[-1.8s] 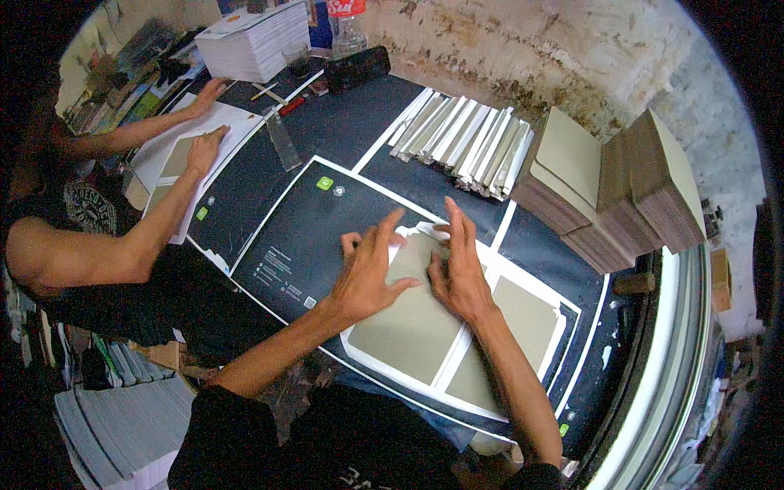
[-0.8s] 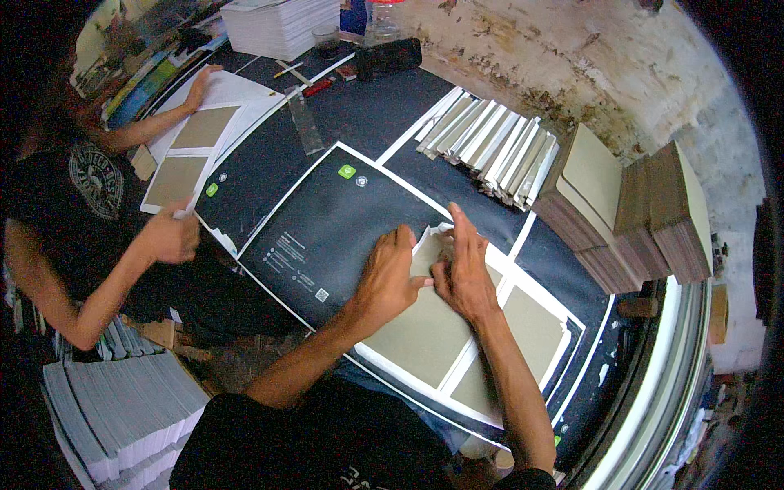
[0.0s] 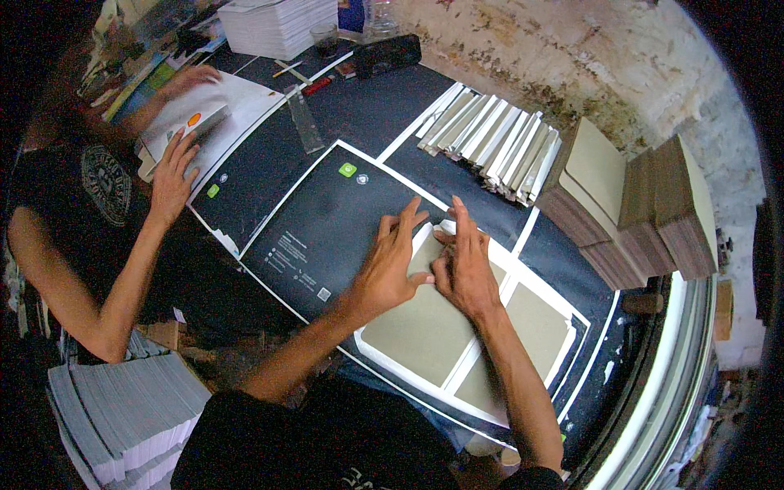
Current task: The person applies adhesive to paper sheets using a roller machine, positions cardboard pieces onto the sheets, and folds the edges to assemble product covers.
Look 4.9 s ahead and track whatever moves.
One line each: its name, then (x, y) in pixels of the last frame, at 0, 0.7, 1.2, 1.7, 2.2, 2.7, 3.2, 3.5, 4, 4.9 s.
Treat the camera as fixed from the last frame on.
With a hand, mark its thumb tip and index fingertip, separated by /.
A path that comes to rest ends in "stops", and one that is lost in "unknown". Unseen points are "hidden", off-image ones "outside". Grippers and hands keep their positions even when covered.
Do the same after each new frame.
left hand: (427, 275)/(420, 201) (431, 277)/(441, 214) (420, 308)/(438, 270) (436, 330)/(440, 327) (482, 349)/(493, 345) (505, 374)/(507, 371) (394, 289)/(363, 273) (383, 284)/(359, 293) (360, 301)/(356, 297) (338, 300)/(330, 299)
right hand: (439, 264)/(456, 201) (461, 247)/(464, 211) (442, 257)/(455, 201) (453, 247)/(466, 203) (594, 313)/(598, 309) (611, 315)/(624, 307) (605, 316)/(599, 313) (611, 319)/(618, 316) (613, 322)/(605, 319) (537, 424)/(513, 429)

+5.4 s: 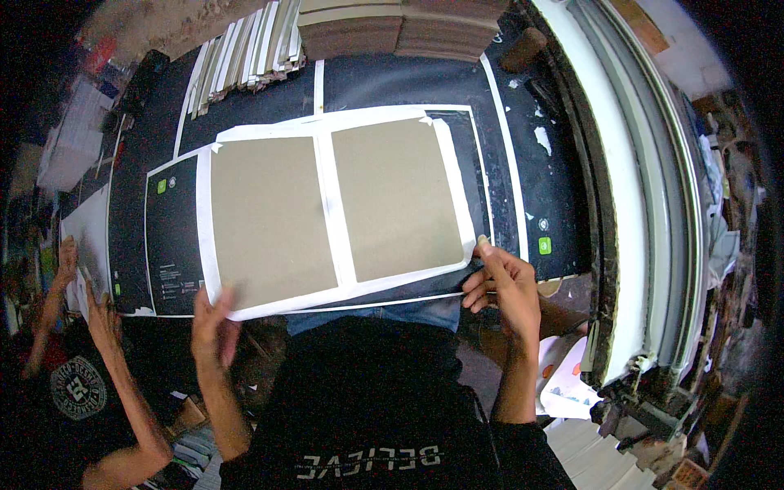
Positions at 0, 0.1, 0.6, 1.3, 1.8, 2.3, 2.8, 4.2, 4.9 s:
white cover with two grey cardboard panels: (333, 206) (332, 207) (247, 244) (214, 235) (197, 245) (223, 247) (235, 243) stops
left hand: (228, 288)/(223, 274) (257, 285)/(230, 269) (173, 308)/(174, 300) (159, 315)/(163, 298) (175, 309)/(172, 295) (204, 309)/(188, 320) (332, 323)/(330, 301) (336, 322)/(336, 314) (335, 315)/(321, 297)
right hand: (486, 238)/(466, 256) (484, 239)/(465, 257) (462, 193)/(503, 158) (420, 283)/(466, 220) (380, 262)/(379, 232) (384, 277)/(359, 283) (375, 318)/(377, 276) (368, 319)/(349, 299) (353, 278)/(338, 280)

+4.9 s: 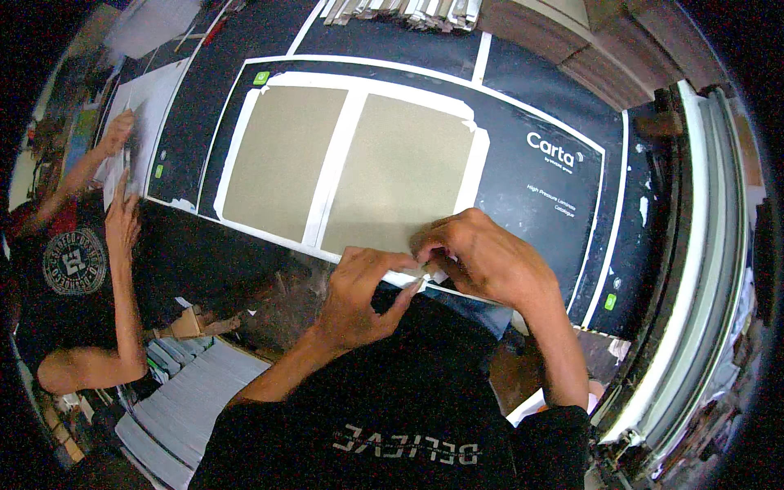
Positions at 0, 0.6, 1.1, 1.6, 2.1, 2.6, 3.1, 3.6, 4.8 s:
left hand: (413, 286)/(411, 264) (410, 280)/(408, 241) (406, 283)/(392, 221) (423, 293)/(426, 252) (421, 289)/(420, 246) (415, 285)/(418, 238) (406, 278)/(404, 214) (423, 267)/(414, 206) (422, 270)/(413, 206)
right hand: (446, 257)/(430, 252) (443, 280)/(433, 265) (422, 253)/(427, 232) (462, 293)/(451, 271) (453, 291)/(449, 274) (462, 290)/(460, 225) (435, 324)/(431, 260) (530, 209)/(555, 169) (525, 212)/(547, 182)

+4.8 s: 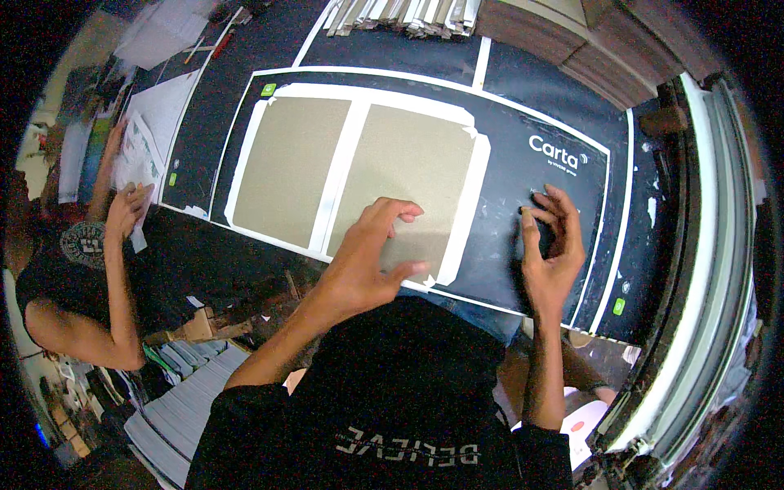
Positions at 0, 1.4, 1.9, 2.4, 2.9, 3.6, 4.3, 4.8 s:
white cover with two grey cardboard panels: (339, 175) (341, 176) (343, 179) (319, 199) (234, 150) (229, 132) (224, 138) (224, 138)
left hand: (427, 277)/(417, 213) (359, 289)/(358, 270) (273, 247)/(294, 243) (273, 223)/(249, 209) (206, 196)/(177, 202) (191, 178)/(177, 191) (228, 164)/(231, 165) (583, 152)/(565, 159)
right hand: (529, 217)/(550, 186) (528, 243)/(528, 243) (367, 234)/(352, 173) (403, 228)/(410, 157) (495, 203)/(501, 172) (497, 197)/(501, 172) (479, 205)/(500, 162) (524, 329)/(531, 333)

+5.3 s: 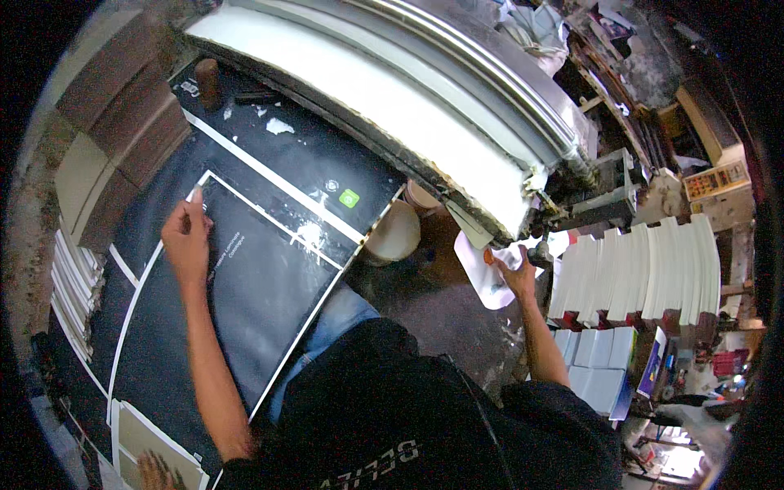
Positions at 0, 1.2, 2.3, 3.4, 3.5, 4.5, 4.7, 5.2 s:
printed paper sheet with Shell logo: (496, 269) (496, 269) (496, 269) (496, 269) (496, 269) (496, 269) (496, 269) (534, 265)
left hand: (200, 192)/(208, 217) (216, 189)/(215, 217) (208, 186)/(214, 208) (213, 191)/(214, 214) (200, 195)/(205, 219) (206, 195)/(209, 224) stops
right hand: (495, 265)/(516, 249) (558, 230)/(566, 226) outside (467, 70)/(485, 49) (418, 156)/(415, 117) (488, 254)/(500, 243) (508, 254)/(513, 249) (518, 261)/(519, 256)

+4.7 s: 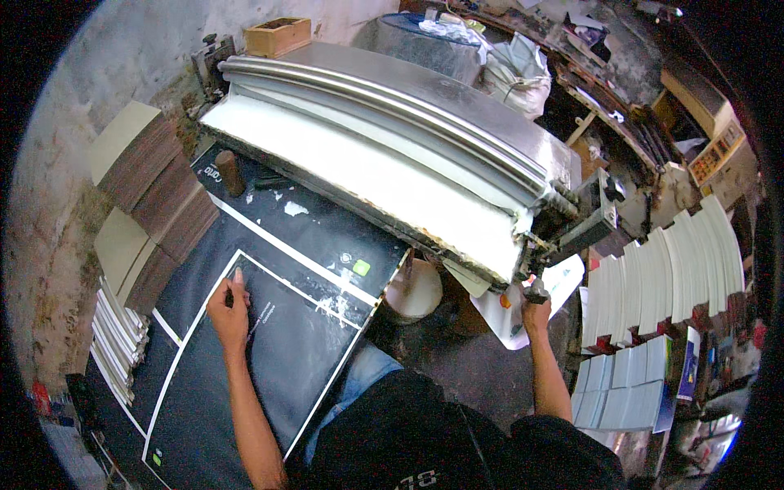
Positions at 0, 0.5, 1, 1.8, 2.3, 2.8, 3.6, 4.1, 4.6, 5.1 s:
printed paper sheet with Shell logo: (527, 301) (529, 302) (604, 246) (392, 85) (421, 69) (416, 73) (393, 65) (382, 92) (181, 193) (199, 347)
left hand: (236, 274)/(241, 297) (237, 274)/(241, 295) (235, 273)/(240, 286) (342, 86)/(351, 103) (309, 139)/(302, 177) (342, 164)/(330, 131) (374, 131)/(375, 116) (346, 163)/(344, 143) (200, 284)/(157, 305) (119, 422)/(74, 391)
right hand: (523, 294)/(527, 289) (534, 299)/(535, 294) (626, 238)/(633, 235) (396, 74)/(380, 63) (410, 84)/(420, 67) (403, 92)/(418, 73) unknown

